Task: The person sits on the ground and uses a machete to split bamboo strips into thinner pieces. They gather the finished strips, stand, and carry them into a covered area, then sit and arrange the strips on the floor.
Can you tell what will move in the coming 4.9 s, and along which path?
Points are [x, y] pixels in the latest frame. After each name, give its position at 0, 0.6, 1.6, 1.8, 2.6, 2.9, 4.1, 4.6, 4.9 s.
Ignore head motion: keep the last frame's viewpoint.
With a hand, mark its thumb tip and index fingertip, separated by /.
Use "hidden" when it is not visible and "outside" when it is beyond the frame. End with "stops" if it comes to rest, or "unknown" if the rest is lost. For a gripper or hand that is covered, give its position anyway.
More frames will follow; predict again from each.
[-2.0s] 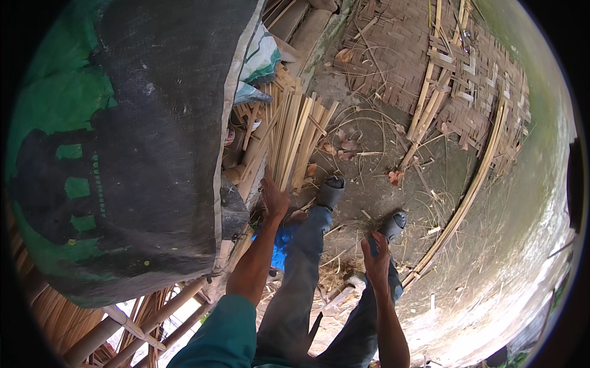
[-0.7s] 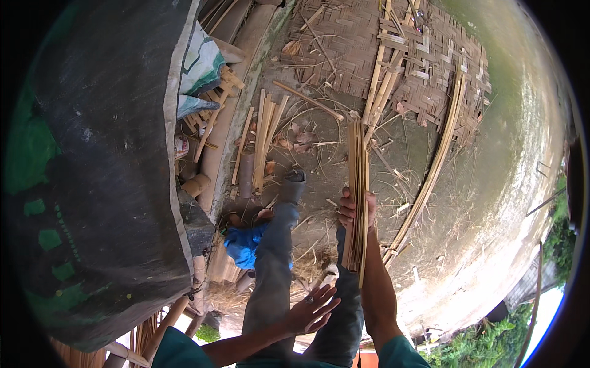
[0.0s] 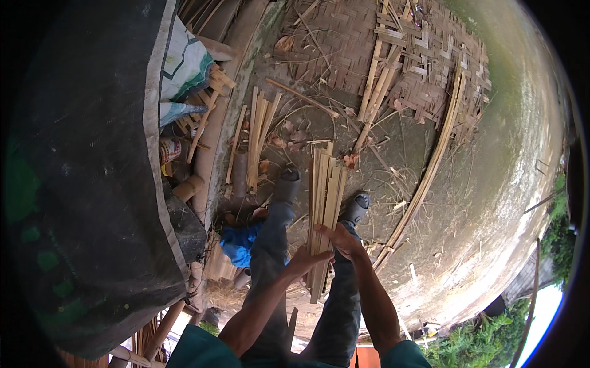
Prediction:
bundle of long tan bamboo strips: [324, 216] [286, 189] [300, 235] [305, 239] [315, 274] [297, 282] [334, 332] [313, 323] [284, 321]
single bamboo strip: [301, 98] [301, 98] [349, 206] [320, 241] hidden hidden hidden hidden hidden
left hand: [334, 255]/[331, 251] [310, 201]/[311, 205] [317, 249]/[319, 249] [317, 259]/[321, 257] [331, 279]/[336, 272] [316, 285]/[323, 278] [348, 328]/[350, 328] [322, 329]/[328, 325] [278, 330]/[281, 322]
right hand: [316, 227]/[315, 225] [330, 121]/[332, 108] [349, 255]/[346, 250] [327, 276]/[325, 266] [377, 276]/[360, 270] [350, 288]/[337, 286] [346, 271]/[354, 263] [296, 271]/[301, 267] [241, 256]/[241, 246]

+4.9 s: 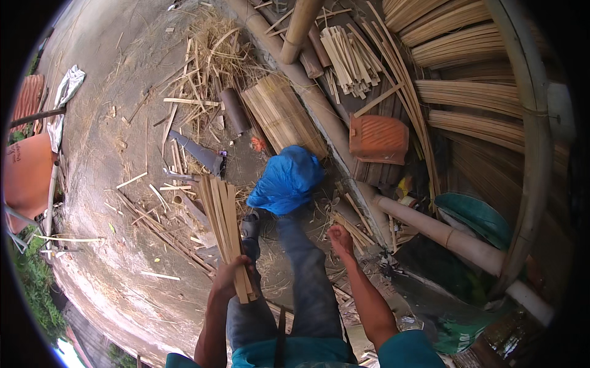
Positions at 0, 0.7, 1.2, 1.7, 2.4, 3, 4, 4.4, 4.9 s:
bundle of long tan bamboo strips: [228, 237] [258, 174] [254, 162] [253, 163] [256, 161] [255, 166] [199, 216] [220, 294] [214, 249]
bundle of short pale bamboo strips: [347, 59] [347, 59] [345, 53] [342, 54] [372, 64] [355, 75] [311, 201] [299, 188] [266, 169]
left hand: [245, 258]/[246, 253] [273, 195]/[273, 193] [272, 180]/[270, 181] [270, 180]/[268, 180] [274, 177]/[272, 178] [273, 184]/[270, 185] [213, 235]/[222, 229] [239, 303]/[240, 304] [234, 278]/[227, 275]
right hand: [328, 230]/[331, 228] [344, 87]/[367, 76] [344, 81]/[361, 71] [342, 80]/[358, 73] [369, 77]/[370, 83] [353, 93]/[355, 96] [320, 231]/[325, 223] [316, 217]/[327, 206] [288, 197]/[304, 188]

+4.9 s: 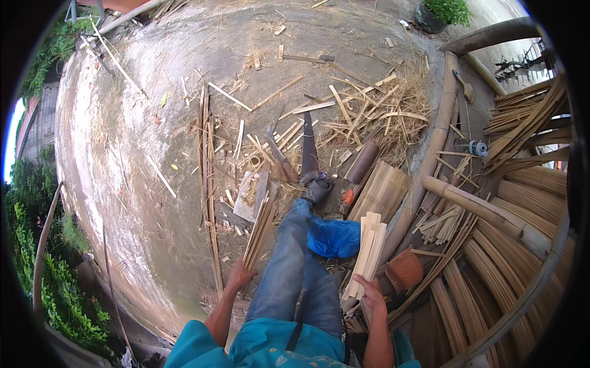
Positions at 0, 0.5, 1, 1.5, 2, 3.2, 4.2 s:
bundle of long tan bamboo strips: [257, 237] [247, 225] [246, 239] [239, 203] [269, 156] [243, 212] [199, 130]
bundle of short pale bamboo strips: [367, 257] [380, 242] [406, 233] [403, 224] [398, 180] [405, 214] [407, 149]
machete: [261, 190] [261, 190] [261, 190] [261, 190] [270, 194] [230, 289] hidden
left hand: [255, 272]/[248, 263] [249, 257]/[243, 258] [248, 268]/[243, 269] [253, 229]/[243, 227] [272, 178]/[262, 167] [240, 248]/[235, 247] [184, 159]/[186, 170]
right hand: [355, 277]/[360, 272] [367, 266]/[373, 259] [391, 260]/[399, 253] [395, 249]/[401, 243] [392, 206]/[399, 202] [396, 241]/[406, 231] [395, 162]/[406, 168]

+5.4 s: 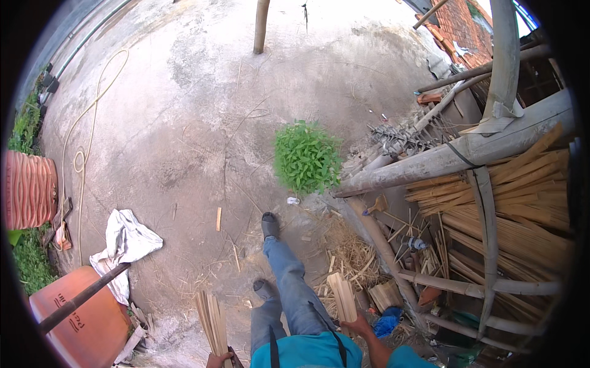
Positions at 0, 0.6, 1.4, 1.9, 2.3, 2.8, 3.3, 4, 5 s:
bundle of long tan bamboo strips: [213, 329] [182, 229] [176, 100] [268, 66] [305, 39] [304, 35] [376, 8] [391, 14] [420, 26]
bundle of short pale bamboo strips: [344, 300] [341, 211] [290, 202] [297, 179] [351, 132] [375, 118] [395, 93] [425, 71] [424, 66]
machete: [236, 359] [191, 286] [145, 132] [225, 52] [269, 21] [325, 6] [360, 2] hidden hidden
left hand: [231, 353]/[231, 350] [190, 261]/[190, 260] [161, 118]/[161, 120] [246, 60]/[246, 63] [290, 33]/[289, 36] [297, 32]/[288, 34] [370, 7]/[368, 7] [391, 13]/[387, 13] [417, 22]/[414, 22]
right hand: [339, 323]/[348, 312] [331, 235]/[341, 228] [266, 205]/[281, 219] [273, 171]/[281, 196] [335, 121]/[342, 144] [362, 104]/[367, 123] [389, 84]/[390, 98] [418, 62]/[421, 76] [421, 57]/[417, 64]

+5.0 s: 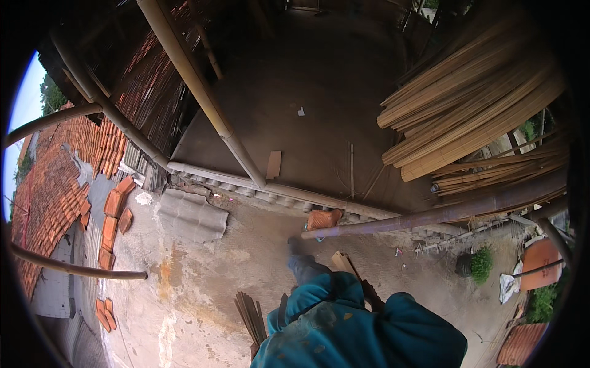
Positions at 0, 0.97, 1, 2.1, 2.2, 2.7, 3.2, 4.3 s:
bundle of long tan bamboo strips: [252, 320] [241, 229] [240, 227] [271, 140] [276, 134] [312, 112] [330, 114] [317, 111]
bundle of short pale bamboo strips: [346, 267] [341, 223] [341, 224] [389, 126] [393, 124] [400, 98] [379, 70] [356, 60]
left hand: [266, 332]/[264, 332] [247, 255]/[244, 257] [247, 252]/[243, 254] [285, 147]/[279, 156] [288, 140]/[283, 148] [334, 121]/[331, 126] [355, 118]/[354, 123] [336, 109]/[336, 117]
right hand: [351, 282]/[363, 277] [333, 242]/[347, 239] [332, 241]/[346, 239] [385, 134]/[395, 137] [389, 133]/[400, 135] [399, 104]/[406, 107] [382, 73]/[387, 79] [357, 67]/[365, 71]

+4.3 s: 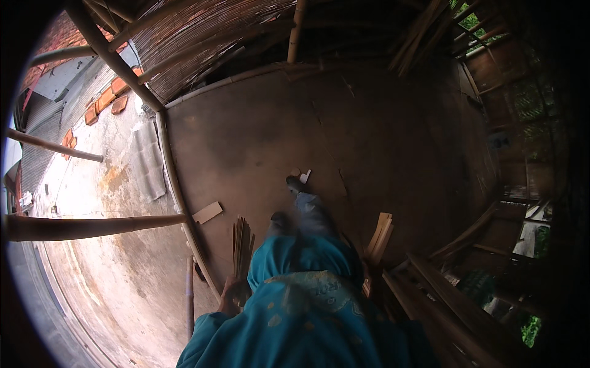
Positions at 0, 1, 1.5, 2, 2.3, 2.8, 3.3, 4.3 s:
bundle of long tan bamboo strips: [242, 253] [256, 240] [287, 266] [267, 229] [266, 213] [268, 210] [267, 210] [272, 192]
bundle of short pale bamboo strips: [379, 241] [376, 207] [355, 196] [314, 201] [303, 194] [306, 187] [306, 182] [311, 179]
machete: hidden [277, 301] [313, 318] [284, 270] [263, 262] [262, 250] [265, 253] [269, 248]
left hand: [244, 278]/[241, 278] [273, 269]/[264, 266] [304, 289]/[298, 288] [279, 247]/[273, 247] [271, 232]/[266, 231] [272, 229]/[267, 227] [272, 231]/[265, 229] [288, 203]/[284, 203]
right hand: [357, 254]/[370, 255] [376, 225]/[391, 219] [360, 213]/[368, 195] [329, 209]/[328, 196] [319, 199]/[317, 190] [319, 192]/[317, 184] [320, 187]/[317, 178] [319, 189]/[321, 171]

